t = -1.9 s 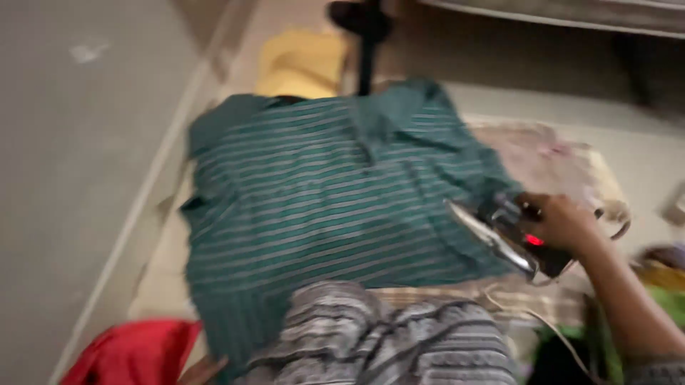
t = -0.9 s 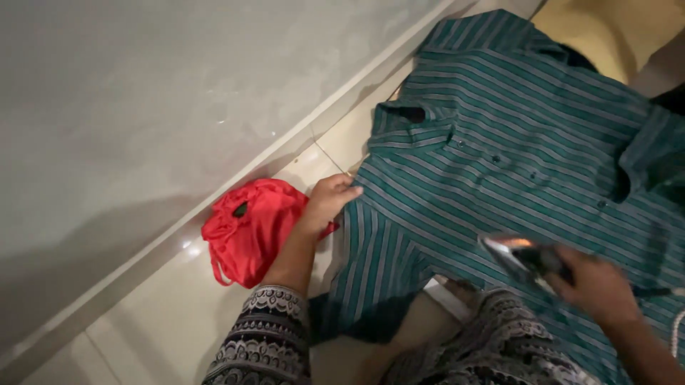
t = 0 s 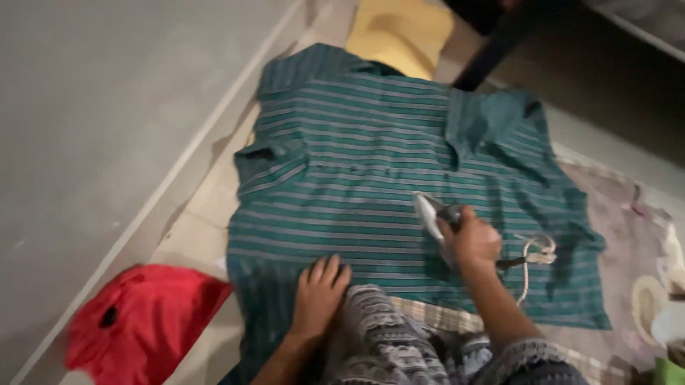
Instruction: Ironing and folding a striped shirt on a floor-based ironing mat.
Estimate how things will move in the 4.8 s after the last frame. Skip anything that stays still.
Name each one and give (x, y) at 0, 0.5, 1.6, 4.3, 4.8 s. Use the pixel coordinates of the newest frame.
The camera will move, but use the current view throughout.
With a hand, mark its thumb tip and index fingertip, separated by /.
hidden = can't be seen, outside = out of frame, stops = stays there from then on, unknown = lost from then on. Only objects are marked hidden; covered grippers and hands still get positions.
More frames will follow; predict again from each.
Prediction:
black and silver clothes iron: (449, 230) (446, 243) stops
left hand: (343, 301)/(345, 268) (309, 296)/(328, 272) (305, 286)/(309, 270) unknown
right hand: (438, 225)/(458, 218) (456, 241)/(473, 221) (627, 287)/(640, 289) (555, 242)/(564, 227) (609, 232)/(609, 227)

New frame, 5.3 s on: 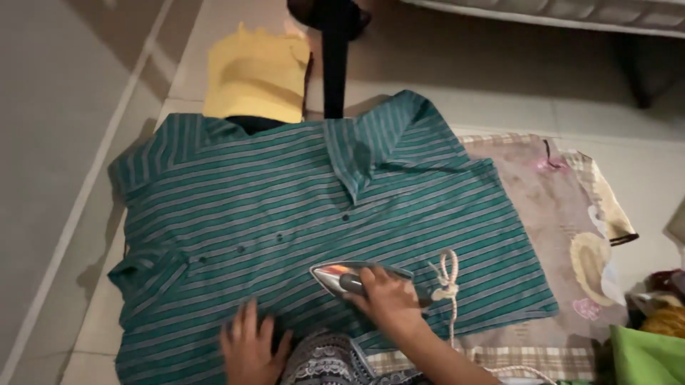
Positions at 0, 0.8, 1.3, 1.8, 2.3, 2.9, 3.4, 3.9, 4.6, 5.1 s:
black and silver clothes iron: (367, 284) (439, 270) (457, 212) (504, 206) (444, 307) (434, 309) (402, 301) (272, 327) (270, 296) (232, 306)
left hand: (287, 342)/(271, 311) (342, 219)/(345, 216) (335, 216)/(329, 217) (320, 234)/(307, 230) (309, 237)/(304, 221) outside (143, 352)/(146, 356) (139, 335)/(139, 334) (131, 321)/(128, 316) (132, 324)/(133, 326)
right hand: (348, 297)/(361, 275) (431, 281)/(433, 261) (443, 200)/(469, 197) (492, 187)/(519, 190) (432, 320)/(440, 304) (424, 327)/(440, 298) (391, 319)/(406, 290) (250, 357)/(259, 328) (254, 323)/(266, 294) (199, 328)/(226, 302)

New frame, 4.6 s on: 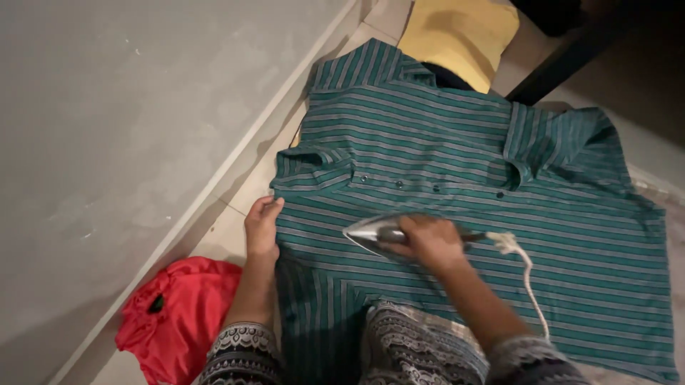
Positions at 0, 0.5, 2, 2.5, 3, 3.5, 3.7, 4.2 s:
black and silver clothes iron: (398, 235) (371, 227) (676, 356) (580, 250) (667, 269) (682, 301) (664, 274) (658, 338)
left hand: (280, 201)/(276, 196) (277, 204)/(275, 206) (307, 234)/(287, 217) (429, 283)/(445, 258) (402, 270)/(424, 260) (406, 276)/(420, 258) (413, 282)/(426, 259) (422, 274)/(441, 249)
right hand: (386, 249)/(402, 231) (348, 230)/(372, 221) (661, 329)/outside (549, 245)/(574, 241) (646, 251)/(671, 259) (667, 274)/outside (649, 252)/(678, 267) (630, 337)/(657, 338)

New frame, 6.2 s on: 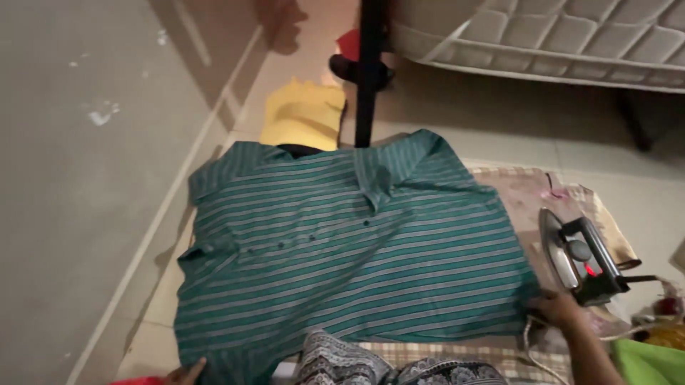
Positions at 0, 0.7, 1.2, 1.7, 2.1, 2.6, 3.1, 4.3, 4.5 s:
green striped shirt: (342, 244) (332, 257) (332, 293) (328, 291) (331, 282) (352, 284) (342, 285) (335, 290) (329, 290)
left hand: (210, 374)/(209, 366) (96, 346)/(90, 353) outside (281, 343)/(284, 290) (284, 346)/(287, 293) (350, 296)/(355, 269) (425, 303)/(432, 285) (452, 296)/(452, 291) (425, 292)/(423, 286)
right hand: (524, 301)/(530, 300) (629, 277)/(631, 274) (610, 325)/(616, 318) (339, 263)/(337, 253) (433, 220)/(437, 215) (503, 285)/(502, 275) (516, 295)/(518, 263) (525, 381)/(504, 366) (503, 368)/(499, 362)

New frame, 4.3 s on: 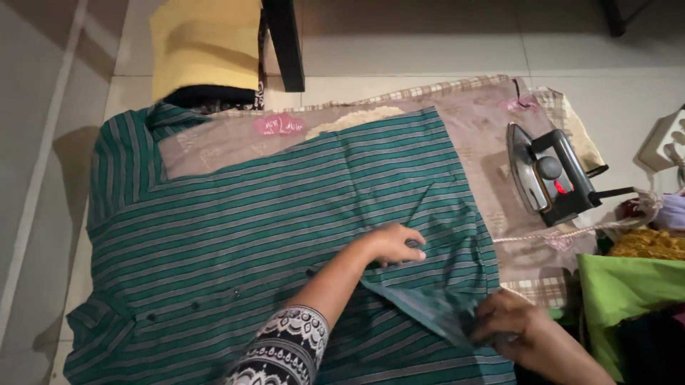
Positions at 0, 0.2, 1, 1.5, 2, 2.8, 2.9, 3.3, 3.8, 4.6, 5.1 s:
green striped shirt: (280, 273) (274, 272) (279, 261) (281, 261) (266, 255) stops
black and silver clothes iron: (550, 174) (550, 174) (550, 174) (550, 174) (550, 174) (456, 165) (395, 177) (367, 223) (372, 193) (433, 145) (379, 189)
left hand: (417, 252)/(418, 243) (388, 251)/(385, 242) (333, 274)/(340, 262) (338, 273)/(339, 261) (347, 275)/(341, 266) (296, 249)/(286, 249) (277, 230)/(266, 225) (237, 213)/(211, 184) (272, 200)/(249, 166) stops
right hand: (499, 345)/(477, 334) (475, 331)/(471, 323) (464, 244)/(477, 206) (483, 225)/(478, 214) (427, 209)/(419, 184) (448, 161)/(471, 149) (390, 185)/(404, 168) (366, 245)/(361, 221) (371, 204)/(387, 183) (424, 128)/(448, 119) (377, 207)/(380, 186)

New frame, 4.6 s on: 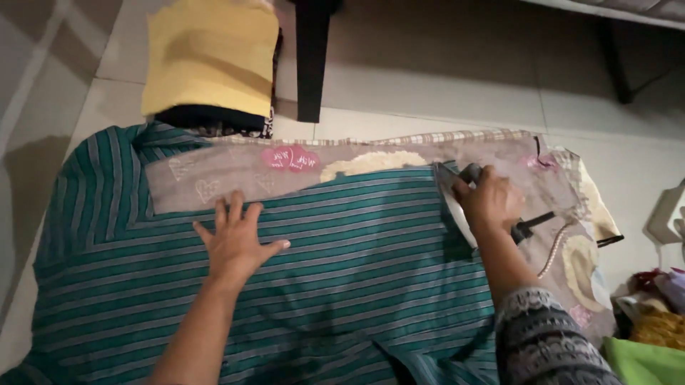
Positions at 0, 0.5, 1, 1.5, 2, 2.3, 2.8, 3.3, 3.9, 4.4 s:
black and silver clothes iron: (468, 205) (415, 257) (453, 280) (448, 250) (333, 216) (283, 303) (246, 288) (203, 270) (310, 226) (439, 196)
left hand: (286, 247)/(259, 208) (284, 246)/(256, 204) (282, 243)/(254, 202) (251, 232)/(226, 200) (168, 237)/(144, 224) (83, 301)/(49, 311) (79, 307)/(53, 312) (49, 325)/(44, 321) (216, 281)/(186, 230) (242, 293)/(210, 233)
right hand: (455, 181)/(480, 176) (406, 271)/(410, 246) (452, 304)/(443, 274) (435, 260)/(458, 244) (312, 217)/(333, 197) (269, 323)/(271, 292) (243, 294)/(261, 266) (204, 266)/(223, 241) (303, 223)/(323, 204) (425, 173)/(446, 165)

